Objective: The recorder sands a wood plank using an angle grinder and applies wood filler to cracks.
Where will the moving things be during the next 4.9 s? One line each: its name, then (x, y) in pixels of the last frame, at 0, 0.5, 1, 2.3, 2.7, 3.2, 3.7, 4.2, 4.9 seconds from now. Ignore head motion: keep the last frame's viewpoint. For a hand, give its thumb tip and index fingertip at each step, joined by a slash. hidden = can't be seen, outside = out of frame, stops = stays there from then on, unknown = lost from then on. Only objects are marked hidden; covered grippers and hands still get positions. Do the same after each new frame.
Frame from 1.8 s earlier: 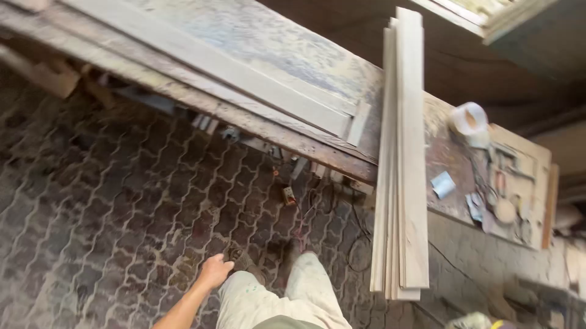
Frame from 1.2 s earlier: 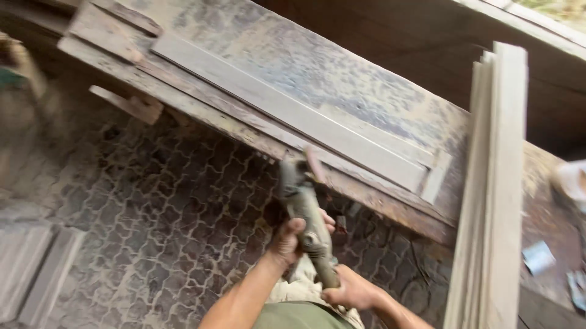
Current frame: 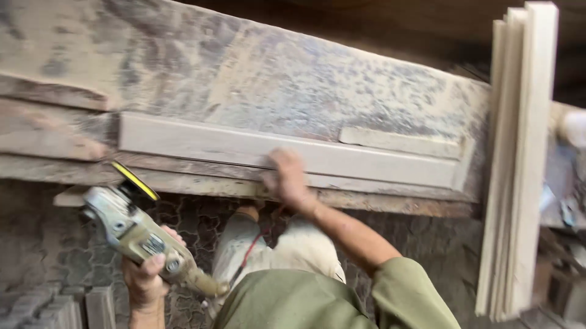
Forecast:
olive-green angle grinder with sanding disc: (146, 239) (196, 212) (276, 198) (241, 175) (149, 168) (306, 182) (141, 182) (364, 194) (343, 201)
left hand: (158, 258)/(156, 224) (223, 213)/(193, 206) (281, 237)/(262, 219) (231, 198)/(230, 200) (145, 188)/(155, 182) (296, 199)/(289, 197) (129, 199)/(143, 201) (358, 205)/(342, 203) (336, 215)/(332, 211)
right hand: (267, 177)/(269, 162) (249, 257)/(246, 227) (264, 222)/(262, 211) (227, 187)/(222, 187) (132, 180)/(147, 170) (307, 194)/(297, 192) (134, 186)/(136, 180) (372, 199)/(360, 188) (351, 205)/(343, 192)

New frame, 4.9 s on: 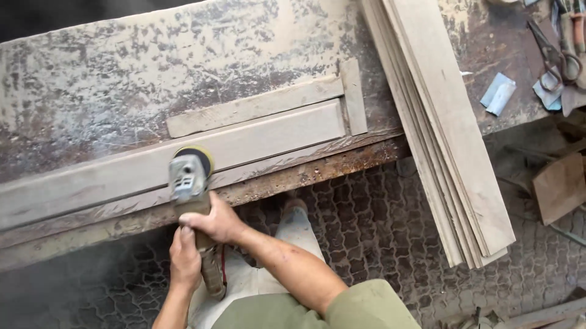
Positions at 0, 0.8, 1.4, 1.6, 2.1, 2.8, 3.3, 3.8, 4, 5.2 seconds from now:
olive-green angle grinder with sanding disc: (195, 208) (203, 195) (3, 275) (98, 242) (316, 169) (19, 265) (114, 251) (157, 256) (122, 277) hidden
left hand: (192, 227)/(200, 220) (186, 218)/(195, 218) outside (64, 271)/(84, 262) (311, 183)/(305, 179) outside (94, 285)/(113, 268) (176, 313)/(177, 297) outside/(128, 299) unknown
right hand: (180, 217)/(191, 197) (193, 204)/(189, 203) outside (55, 262)/(68, 248) (328, 161)/(314, 160) outside (72, 277)/(78, 268) (124, 304)/(129, 282) (79, 324)/(93, 301) (255, 292)/(257, 290)

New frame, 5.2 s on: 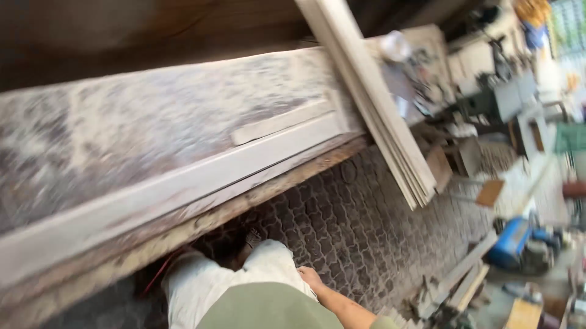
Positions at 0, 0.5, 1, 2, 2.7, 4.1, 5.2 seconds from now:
small white glue bottle: hidden hidden (374, 98) (337, 138) (182, 224) (95, 260) (183, 213)
white plastic tub of wood filler powder: (395, 47) (395, 47) (395, 47) (397, 50) (243, 127) (172, 121) (172, 121)
right hand: (299, 272)/(298, 274) (399, 146)/(399, 145) (371, 101)/(372, 91) (391, 59)/(392, 61) (260, 144)/(258, 140) (187, 130)/(192, 130) (189, 137)/(191, 136)

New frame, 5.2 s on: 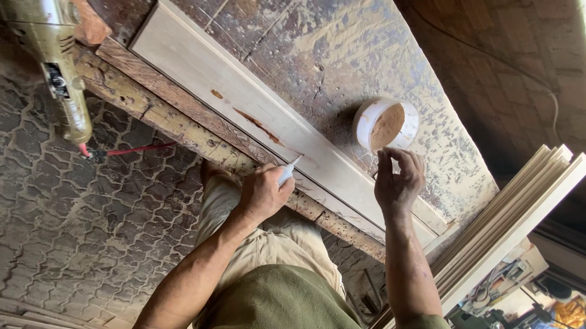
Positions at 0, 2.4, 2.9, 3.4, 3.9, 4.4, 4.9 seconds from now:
small white glue bottle: (286, 174) (348, 254) (173, 30) (170, 1) outside outside (179, 122)
folded light-blue sandpaper: hidden (472, 280) (336, 178) (281, 139) (253, 118) (185, 70) (274, 132)
left hand: (290, 181)/(283, 180) (353, 259)/(353, 246) (196, 30)/(190, 20) outside outside outside (201, 132)/(177, 132)
right hand: (381, 150)/(384, 152) (445, 267)/(434, 262) (325, 182)/(332, 164) (281, 154)/(282, 130) (261, 148)/(246, 115) (186, 110)/(187, 74) (260, 150)/(271, 123)

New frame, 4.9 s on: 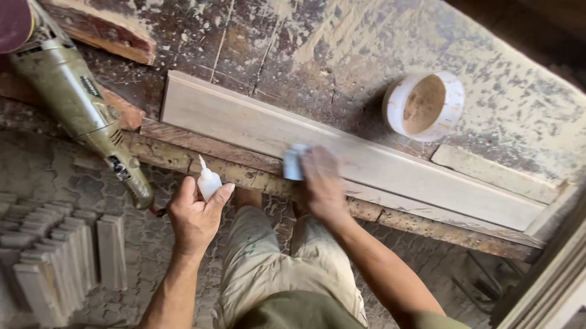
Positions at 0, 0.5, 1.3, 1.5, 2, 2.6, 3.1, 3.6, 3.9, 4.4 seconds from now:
small white glue bottle: (209, 183) (232, 171) (263, 176) (285, 180) (325, 186) (289, 181) (233, 169) (232, 201) (184, 222) (165, 192)
folded light-blue sandpaper: (296, 163) (373, 174) (412, 180) (412, 180) (415, 179) (412, 181) (410, 181) (391, 177) (176, 144) (363, 177)
left hand: (229, 185)/(211, 191) (244, 171)/(237, 178) (268, 181)/(261, 190) (289, 185)/(281, 195) (325, 192)/(313, 200) (291, 186)/(280, 195) (238, 172)/(236, 180) (241, 207)/(234, 217) (190, 230)/(189, 228) (168, 202)/(162, 207)
right hand: (295, 176)/(296, 149) (369, 183)/(368, 160) (399, 193)/(412, 172) (399, 193)/(411, 172) (400, 193)/(412, 171) (398, 193)/(411, 171) (399, 193)/(410, 171) (380, 184)/(388, 161) (195, 150)/(178, 117) (341, 177)/(360, 161)

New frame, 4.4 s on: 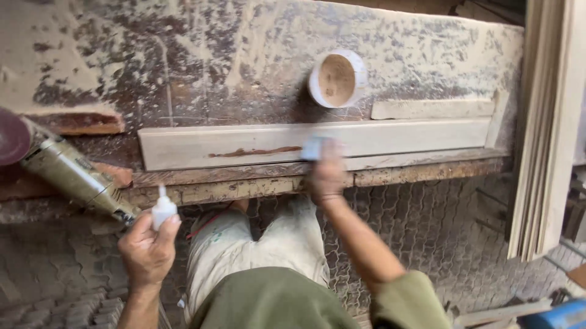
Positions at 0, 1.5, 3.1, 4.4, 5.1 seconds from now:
olive-green angle grinder with sanding disc: (62, 171) hidden (123, 206) (369, 205) (332, 200)
small white glue bottle: (164, 210) (328, 70) (412, 60) stops
folded light-blue sandpaper: (314, 148) (499, 78) stops
left hand: (171, 221)/(168, 226) (336, 77)/(328, 61) (139, 196)/(123, 165) (381, 214)/(360, 193) (346, 212)/(319, 201)
right hand: (311, 160)/(318, 141) (508, 96)/(508, 100) (279, 240)/(274, 221) (382, 255)/(378, 234) (375, 247)/(364, 219)

